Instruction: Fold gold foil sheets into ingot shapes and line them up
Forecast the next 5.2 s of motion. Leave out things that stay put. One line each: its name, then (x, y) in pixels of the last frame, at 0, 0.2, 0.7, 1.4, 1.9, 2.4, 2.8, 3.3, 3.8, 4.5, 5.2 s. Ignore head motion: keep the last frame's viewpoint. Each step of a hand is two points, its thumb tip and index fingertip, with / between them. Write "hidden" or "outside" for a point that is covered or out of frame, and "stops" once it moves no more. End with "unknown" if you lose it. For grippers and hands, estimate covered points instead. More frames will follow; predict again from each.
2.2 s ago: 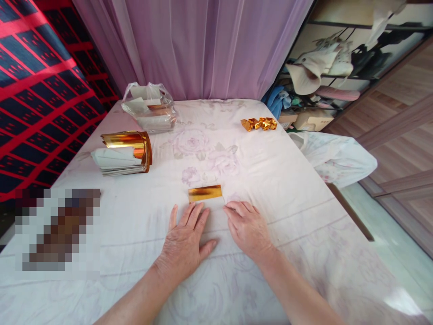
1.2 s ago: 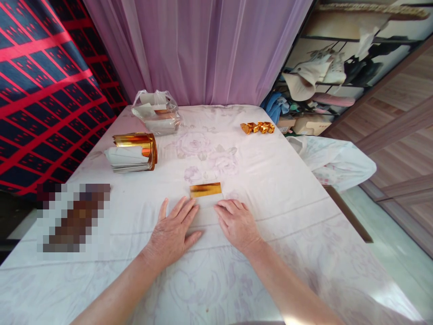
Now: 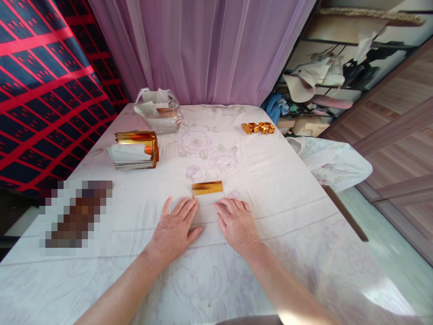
right hand: (219, 212)/(214, 205) (221, 212)/(216, 206) (226, 210)/(222, 207) (225, 210)/(219, 204) (232, 204)/(227, 203) (216, 202)/(213, 204) (210, 204)/(212, 202) (215, 203)/(212, 202) (216, 202)/(213, 202) (219, 202)/(213, 202) (225, 201)/(218, 201)

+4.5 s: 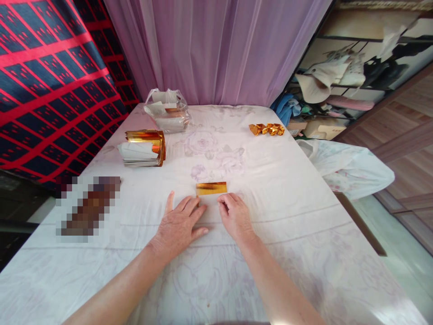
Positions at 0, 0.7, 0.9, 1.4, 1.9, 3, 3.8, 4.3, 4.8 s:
gold foil sheet with white backing: (212, 194) (212, 194) (213, 194) (213, 194) (212, 194) (214, 200) (216, 202) (215, 202) (209, 191)
left hand: (208, 226)/(206, 208) (202, 224)/(200, 209) (202, 224)/(200, 209) (198, 209)/(197, 209) (200, 205)/(203, 194) (205, 215)/(203, 214) (201, 212)/(205, 212) (209, 212)/(213, 204) (216, 213)/(217, 202)
right hand: (223, 203)/(217, 203) (228, 202)/(222, 202) (233, 201)/(225, 200) (234, 197)/(227, 191) (229, 200)/(225, 191) (235, 196)/(230, 191) (232, 197)/(230, 200) (231, 196)/(227, 198) (225, 201)/(215, 198)

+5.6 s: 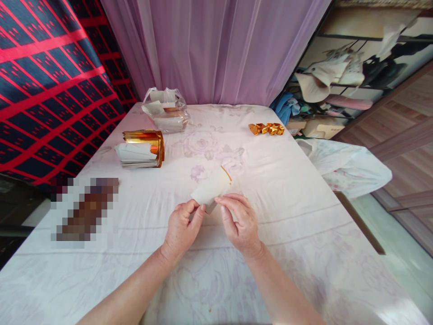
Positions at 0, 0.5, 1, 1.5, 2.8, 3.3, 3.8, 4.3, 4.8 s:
gold foil sheet with white backing: (212, 190) (218, 199) (215, 206) (212, 204) (213, 203) stops
left hand: (203, 206)/(205, 213) (202, 206)/(198, 218) (199, 203)/(198, 207) (196, 200)/(195, 188) (210, 218)/(212, 207) (211, 218)/(213, 206) (212, 219)/(212, 206) (209, 208)/(213, 207) (213, 219)/(210, 208)
right hand: (226, 207)/(216, 201) (239, 196)/(237, 187) (230, 201)/(230, 191) (232, 205)/(224, 196) (238, 213)/(221, 203) (230, 214)/(221, 204) (224, 218)/(220, 207) (222, 218)/(218, 206) (230, 212)/(222, 196)

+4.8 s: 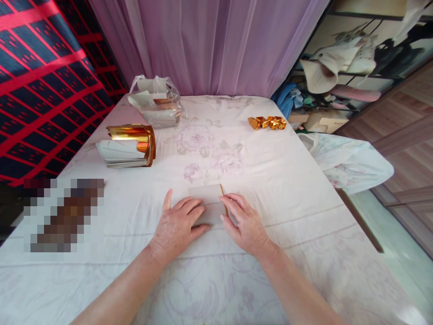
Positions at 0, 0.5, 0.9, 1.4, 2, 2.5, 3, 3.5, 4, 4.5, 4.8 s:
left hand: (207, 223)/(205, 211) (207, 221)/(205, 208) (207, 222)/(206, 208) (205, 224)/(204, 209) (196, 213)/(199, 214) (193, 207)/(199, 196) (192, 209)/(202, 203) (199, 215)/(203, 204) (214, 233)/(212, 211) stops
right hand: (225, 215)/(218, 198) (237, 213)/(224, 195) (236, 215)/(225, 196) (232, 213)/(216, 207) (223, 207)/(221, 209) (223, 204)/(224, 209) (223, 204)/(224, 207) (222, 202)/(225, 206) (222, 202)/(225, 205) (222, 202)/(225, 203) (222, 201)/(225, 201)

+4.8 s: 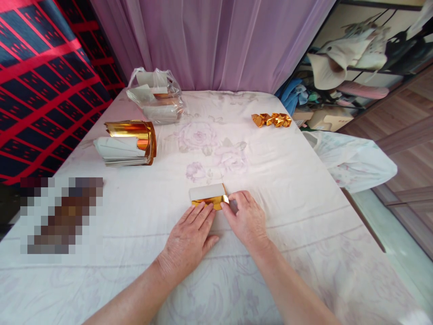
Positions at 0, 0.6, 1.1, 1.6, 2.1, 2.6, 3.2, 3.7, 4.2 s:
left hand: (218, 235)/(215, 211) (218, 234)/(215, 212) (214, 232)/(213, 211) (196, 215)/(200, 212) stops
right hand: (226, 201)/(228, 201) (228, 202)/(224, 202) (226, 203)/(224, 202) (222, 205)/(224, 202) (230, 202)/(224, 203) (230, 203)/(224, 203) (224, 205)/(223, 205) (222, 206)/(216, 207) (220, 206)/(215, 208)

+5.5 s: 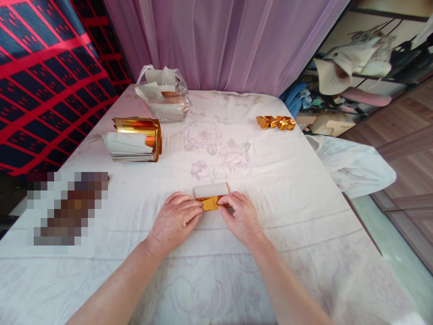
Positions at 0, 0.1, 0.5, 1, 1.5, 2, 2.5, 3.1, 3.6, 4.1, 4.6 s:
left hand: (200, 212)/(204, 213) (200, 212)/(204, 213) (201, 212)/(205, 212) (201, 212)/(205, 211) (201, 212)/(205, 212) (203, 216)/(209, 210) (208, 224)/(211, 213) (195, 220)/(201, 215) stops
right hand: (222, 206)/(219, 206) (223, 206)/(218, 206) (224, 204)/(218, 206) (215, 206)/(217, 206) (214, 206)/(217, 206) (223, 204)/(217, 205) (223, 204)/(217, 205) (226, 205)/(217, 207) (217, 205)/(218, 206) (227, 204)/(219, 206) (223, 207)/(217, 204)

